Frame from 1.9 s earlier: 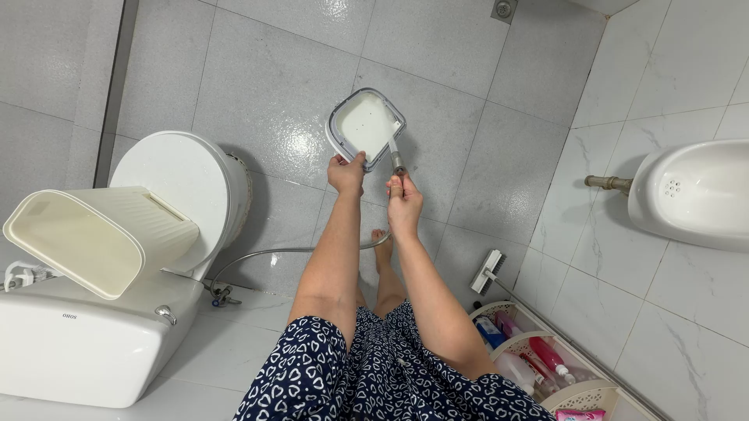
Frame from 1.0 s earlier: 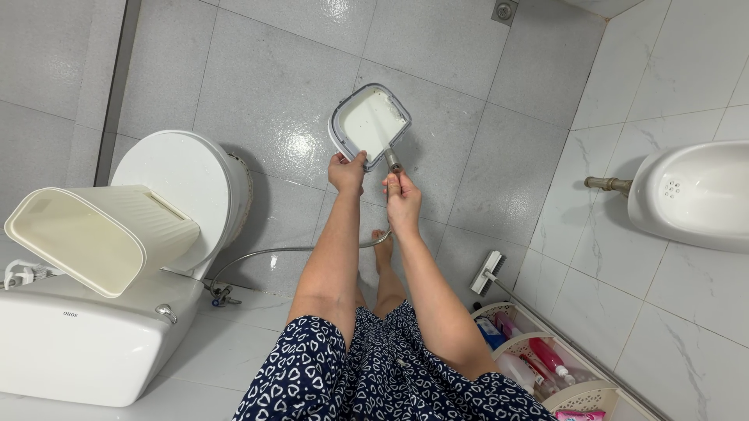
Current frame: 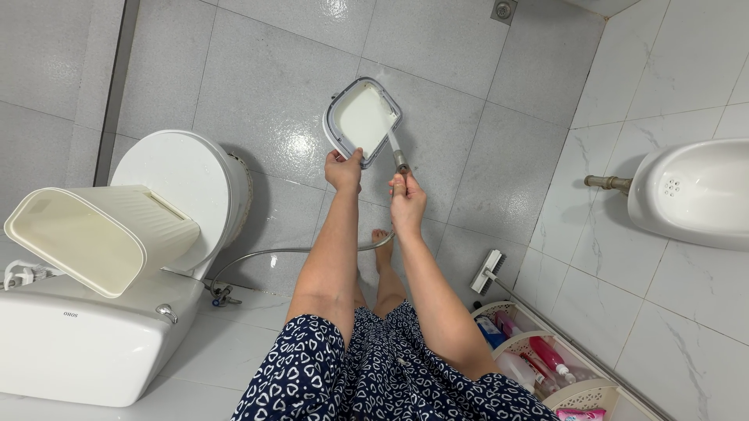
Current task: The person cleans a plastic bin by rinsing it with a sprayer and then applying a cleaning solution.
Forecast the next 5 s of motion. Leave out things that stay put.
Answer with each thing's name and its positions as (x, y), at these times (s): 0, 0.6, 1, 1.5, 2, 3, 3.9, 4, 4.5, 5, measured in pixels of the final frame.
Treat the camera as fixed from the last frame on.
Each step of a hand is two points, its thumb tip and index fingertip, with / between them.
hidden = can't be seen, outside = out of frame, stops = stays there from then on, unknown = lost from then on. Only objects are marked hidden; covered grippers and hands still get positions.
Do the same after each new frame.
white bin lid with grey hinged rim: (363, 119) (361, 121) (361, 121) (364, 127) (363, 128) (365, 131) (367, 132) (367, 132) (356, 123) (342, 122)
metal handheld sprayer with hose: (403, 172) (399, 171) (389, 174) (382, 173) (380, 174) (382, 173) (381, 175) (381, 175) (385, 177) (384, 180)
left hand: (360, 150)/(344, 150) (358, 151)/(343, 152) (356, 150)/(341, 150) (355, 153)/(341, 153) (355, 154)/(340, 154) (357, 156)/(343, 156) (358, 158)/(346, 156) (358, 157)/(346, 156) (350, 151)/(338, 154) (342, 151)/(335, 157)
right hand: (397, 175)/(397, 166) (394, 174)/(395, 163) (386, 180)/(379, 173) (379, 176)/(370, 172) (377, 177)/(368, 174) (380, 175)/(371, 175) (378, 177)/(370, 176) (378, 177)/(369, 175) (381, 178)/(373, 184) (380, 183)/(372, 184)

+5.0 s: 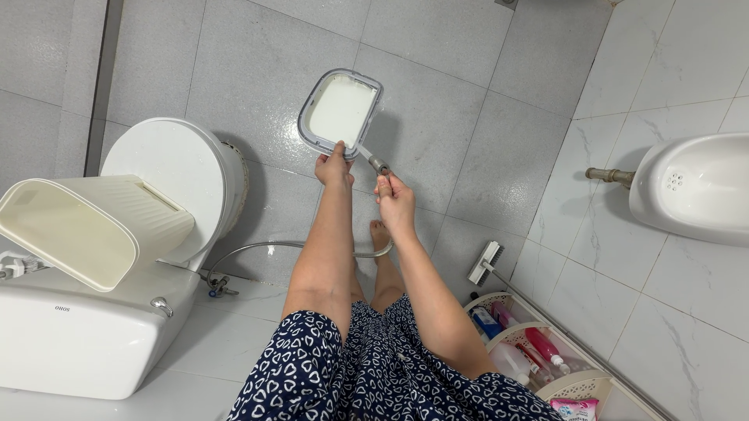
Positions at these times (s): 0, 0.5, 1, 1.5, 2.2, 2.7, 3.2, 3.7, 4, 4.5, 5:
white bin lid with grey hinged rim: (341, 112) (343, 111) (352, 104) (354, 104) (358, 116) (367, 119) (376, 119) (354, 115) (359, 117) (345, 125) (339, 134)
metal handheld sprayer with hose: (384, 174) (388, 173) (387, 170) (394, 167) (391, 161) (389, 151) (377, 149) (385, 168) (386, 169) (401, 166) (406, 161)
left hand: (341, 143)/(333, 148) (343, 143)/(334, 148) (350, 144)/(334, 141) (351, 146)/(334, 139) (351, 150)/(334, 145) (361, 157)/(347, 151) (368, 174)/(351, 154) (345, 135)/(353, 142) (354, 136)/(358, 143) (304, 139)/(346, 136) (286, 163)/(331, 151)
right hand: (380, 177)/(372, 178) (384, 174)/(375, 177) (383, 173)/(376, 175) (389, 169)/(388, 163) (386, 164)/(386, 154) (361, 150)/(372, 145) (354, 154)/(361, 148) (363, 177)/(367, 164) (366, 182)/(368, 166) (382, 171)/(385, 152) (385, 166)/(388, 146)

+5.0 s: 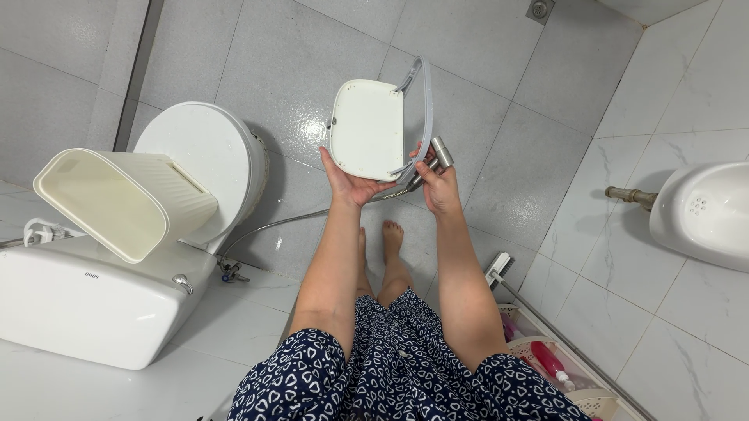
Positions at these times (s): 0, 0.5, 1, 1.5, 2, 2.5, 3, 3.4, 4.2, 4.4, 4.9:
white bin lid with grey hinged rim: (373, 129) (373, 129) (361, 124) (354, 119) (373, 118) (375, 118) (372, 119) (369, 120) (368, 116) (369, 114) (385, 113)
metal handheld sprayer with hose: (437, 160) (443, 157) (440, 161) (422, 170) (420, 169) (421, 170) (419, 169) (422, 167) (427, 163) (426, 161) (416, 163)
left hand: (320, 152)/(362, 146) (360, 157)/(384, 155) (360, 155)/(381, 154) (359, 133)/(374, 135) (381, 134)/(395, 136) (384, 135)/(396, 136) (383, 135)/(393, 137) (383, 136)/(394, 139) (386, 138)/(394, 138) (386, 138)/(394, 138) (392, 148)/(397, 146)
right hand: (416, 163)/(420, 144) (427, 156)/(431, 139) (424, 159)/(428, 145) (423, 163)/(420, 160) (422, 164)/(412, 168) (422, 164)/(413, 169) (421, 163)/(411, 168) (422, 162)/(413, 167) (426, 158)/(418, 161) (426, 157)/(417, 161) (421, 156)/(407, 163)

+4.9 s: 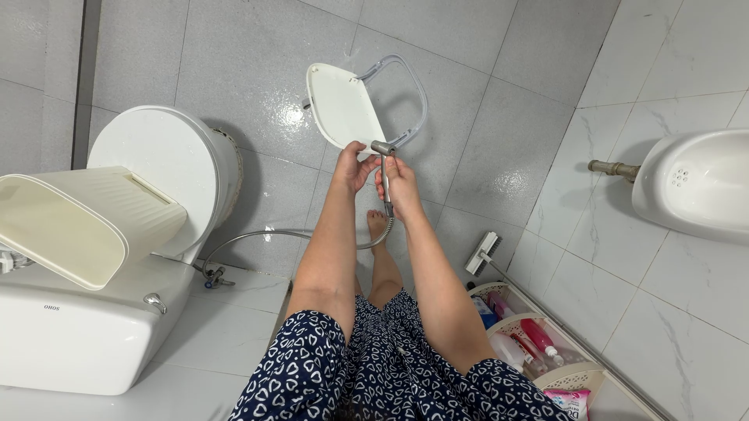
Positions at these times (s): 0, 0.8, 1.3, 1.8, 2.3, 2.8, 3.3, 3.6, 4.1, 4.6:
white bin lid with grey hinged rim: (351, 108) (361, 122) (360, 123) (356, 127) (354, 128) (354, 128) (352, 127) (348, 123) stops
left hand: (362, 145)/(368, 141) (361, 157)/(360, 147) (361, 162)/(356, 149) (358, 166)/(352, 152) (357, 167)/(349, 153) (356, 167)/(348, 153) (356, 167)/(348, 153) (353, 165)/(338, 148) stops

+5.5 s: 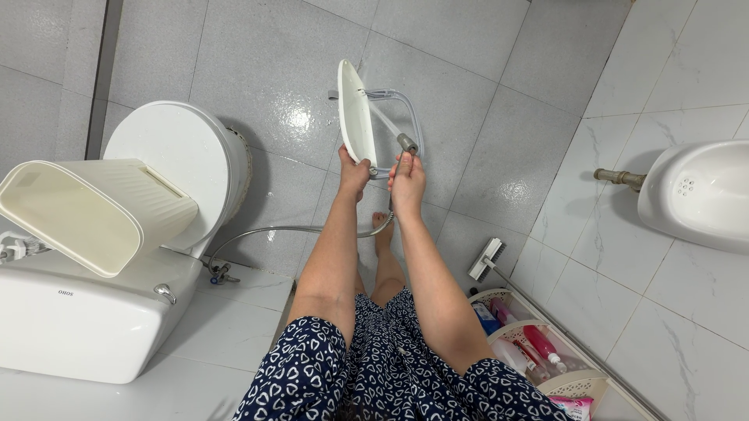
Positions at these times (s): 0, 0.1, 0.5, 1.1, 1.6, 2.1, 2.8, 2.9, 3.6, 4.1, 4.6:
white bin lid with grey hinged rim: (358, 117) (360, 117) (360, 115) (355, 116) (356, 113) (350, 95) (324, 114) (326, 114) (309, 110) (308, 97) (316, 91)
left hand: (367, 163)/(350, 144) (367, 164)/(348, 141) (366, 165)/(349, 143) (359, 170)/(342, 144) (361, 167)/(344, 143) (365, 146)/(345, 128) (358, 137)/(348, 131) (359, 136)/(343, 133) (361, 138)/(319, 139) (362, 146)/(323, 133) (363, 149)/(329, 131)
right hand: (406, 153)/(394, 159) (411, 152)/(399, 157) (409, 149)/(397, 156) (412, 143)/(399, 150) (410, 143)/(397, 151) (397, 157)/(388, 168) (395, 164)/(385, 171) stops

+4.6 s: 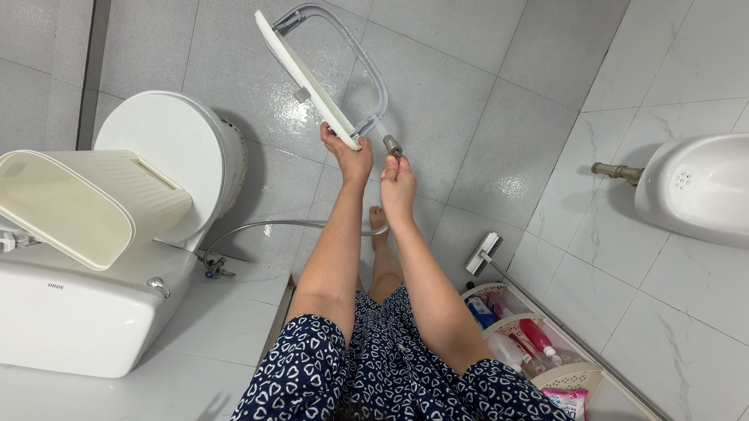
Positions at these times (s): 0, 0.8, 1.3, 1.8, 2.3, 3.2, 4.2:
white bin lid with grey hinged rim: (311, 80) (311, 77) (313, 77) (317, 82) (326, 86) (348, 83) (374, 96)
metal handheld sprayer with hose: (394, 157) (394, 156) (401, 156) (413, 154) (412, 151) (400, 149) (383, 153)
left hand: (360, 140)/(325, 121) (360, 138)/(325, 121) (360, 140)/(326, 120) (363, 147)/(325, 124) (366, 151)/(330, 127) (364, 141)/(364, 131) (358, 138)/(353, 129)
right hand: (392, 158)/(385, 162) (391, 156)/(384, 163) (398, 155)/(390, 162) (409, 154)/(400, 158) (409, 153)/(399, 157) (397, 152)/(388, 156) (384, 150)/(373, 164)

